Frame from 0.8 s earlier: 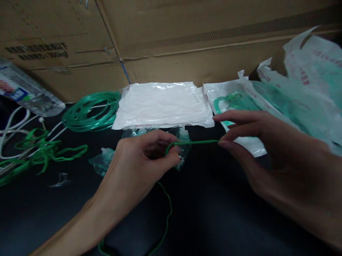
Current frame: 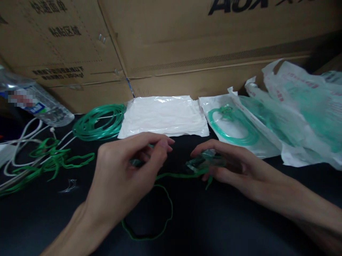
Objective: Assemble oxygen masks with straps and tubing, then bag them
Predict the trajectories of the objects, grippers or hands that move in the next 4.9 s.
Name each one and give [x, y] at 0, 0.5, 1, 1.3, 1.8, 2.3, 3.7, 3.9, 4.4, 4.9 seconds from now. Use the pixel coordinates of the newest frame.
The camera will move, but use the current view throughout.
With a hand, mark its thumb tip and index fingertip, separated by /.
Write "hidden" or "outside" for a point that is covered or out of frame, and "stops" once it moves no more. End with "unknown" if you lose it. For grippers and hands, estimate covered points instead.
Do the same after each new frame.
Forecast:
clear green oxygen mask: [204, 162] [205, 167] [206, 165] [207, 166] [210, 171] [207, 172] [204, 159] [203, 160] [202, 161] [199, 163]
green elastic strap: [163, 186] [171, 194] [186, 196] [188, 196] [185, 192] [186, 197] [166, 186] [161, 191] [159, 194] [157, 196]
left hand: [166, 148]/[175, 149] [156, 187]/[174, 188] [182, 176]/[185, 177] [185, 172]/[186, 175] [184, 169]/[186, 172] [181, 169]/[191, 164] [185, 162]/[192, 164] [184, 162]/[189, 166] [184, 162]/[188, 167] [181, 163]/[185, 167]
right hand: [203, 171]/[191, 159] [203, 166]/[195, 165] [202, 161]/[196, 161] [202, 165]/[196, 163] [202, 179]/[194, 175] [193, 172]/[193, 181] [195, 156]/[192, 156] [196, 157]/[192, 157] [194, 162]/[190, 159] [192, 164]/[189, 162]

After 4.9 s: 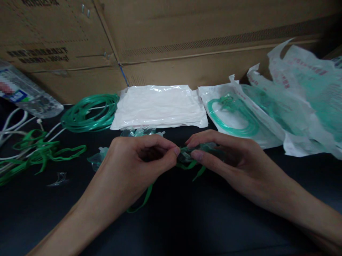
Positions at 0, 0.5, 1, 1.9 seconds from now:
clear green oxygen mask: [197, 153] [195, 152] [202, 155] [199, 176]
green elastic strap: [150, 188] [173, 172] [186, 178] [181, 168]
left hand: [177, 154]/[181, 158] [182, 153]/[183, 146] [185, 162]/[189, 159] [200, 182]/[192, 165]
right hand: [189, 154]/[186, 153] [201, 141]/[186, 145] [190, 159]/[190, 159] [191, 162]/[193, 168]

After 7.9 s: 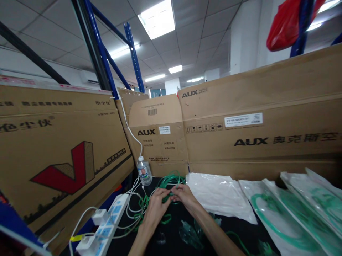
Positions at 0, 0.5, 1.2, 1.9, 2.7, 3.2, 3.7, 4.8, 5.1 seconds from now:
clear green oxygen mask: [264, 248] [264, 248] [264, 248] [264, 248] [264, 248] outside outside hidden hidden
green elastic strap: [236, 238] [236, 238] [236, 238] [236, 238] [236, 238] [236, 238] [248, 245] hidden hidden
coil of green oxygen tubing: [171, 186] [170, 187] [171, 178] outside outside outside outside outside outside
left hand: [167, 196]/[169, 192] [162, 190]/[159, 188] [163, 181]/[163, 182] outside outside outside outside outside outside
right hand: [169, 187]/[168, 186] [167, 191]/[167, 189] [175, 190]/[172, 188] outside outside outside outside unknown

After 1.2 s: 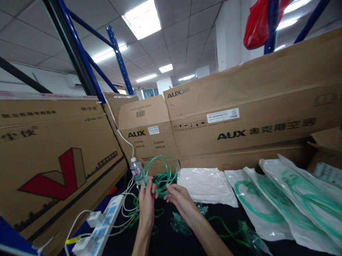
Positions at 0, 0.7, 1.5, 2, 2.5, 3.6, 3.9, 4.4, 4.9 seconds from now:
clear green oxygen mask: [251, 237] [251, 237] [251, 237] [247, 235] [258, 240] hidden hidden hidden outside
green elastic strap: [220, 224] [220, 224] [220, 224] [220, 224] [227, 225] hidden hidden hidden [244, 232]
coil of green oxygen tubing: [160, 175] outside outside outside outside outside outside outside outside
left hand: [152, 178]/[154, 179] outside outside [237, 253]/[242, 253] [233, 251]/[239, 248] outside outside outside outside
right hand: [165, 185]/[163, 184] outside outside outside/[252, 234] outside/[264, 246] unknown

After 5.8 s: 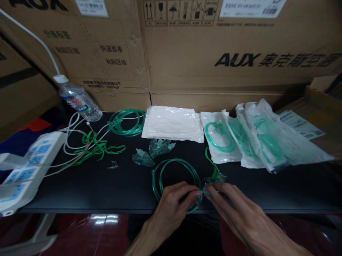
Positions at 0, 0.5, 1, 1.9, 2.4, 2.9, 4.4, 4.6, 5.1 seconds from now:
clear green oxygen mask: [214, 185] [211, 182] [211, 183] [211, 186] hidden hidden [202, 184] [204, 180] [209, 176]
green elastic strap: [212, 163] [211, 161] [210, 159] [209, 157] hidden hidden [186, 169] [188, 172] [195, 170]
coil of green oxygen tubing: [176, 185] [179, 187] [179, 187] [180, 188] [180, 188] [180, 188] [190, 195] [193, 191] [207, 192]
left hand: [199, 194]/[201, 197] [201, 196]/[202, 193] [198, 196]/[200, 194] [200, 195]/[203, 200] [204, 205]/[204, 201] [201, 203]/[200, 205] [170, 185]/[180, 158] [175, 175]/[183, 170] [195, 165]/[193, 167]

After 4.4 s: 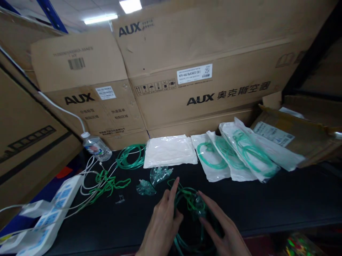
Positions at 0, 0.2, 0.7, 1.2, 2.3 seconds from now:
clear green oxygen mask: [200, 206] [201, 201] [201, 195] [201, 201] [200, 197]
green elastic strap: [185, 193] [188, 196] [191, 191] [187, 199] [196, 200]
coil of green oxygen tubing: [191, 219] [193, 215] [201, 211] [199, 214] [202, 201]
left hand: [172, 211]/[177, 182] [175, 200]/[182, 194] [187, 186]/[188, 188] [190, 191]/[190, 187] [190, 186]/[187, 174]
right hand: [205, 218]/[198, 196] [204, 211]/[202, 189] [213, 202]/[200, 189] [197, 207]/[191, 194] [199, 208]/[191, 197]

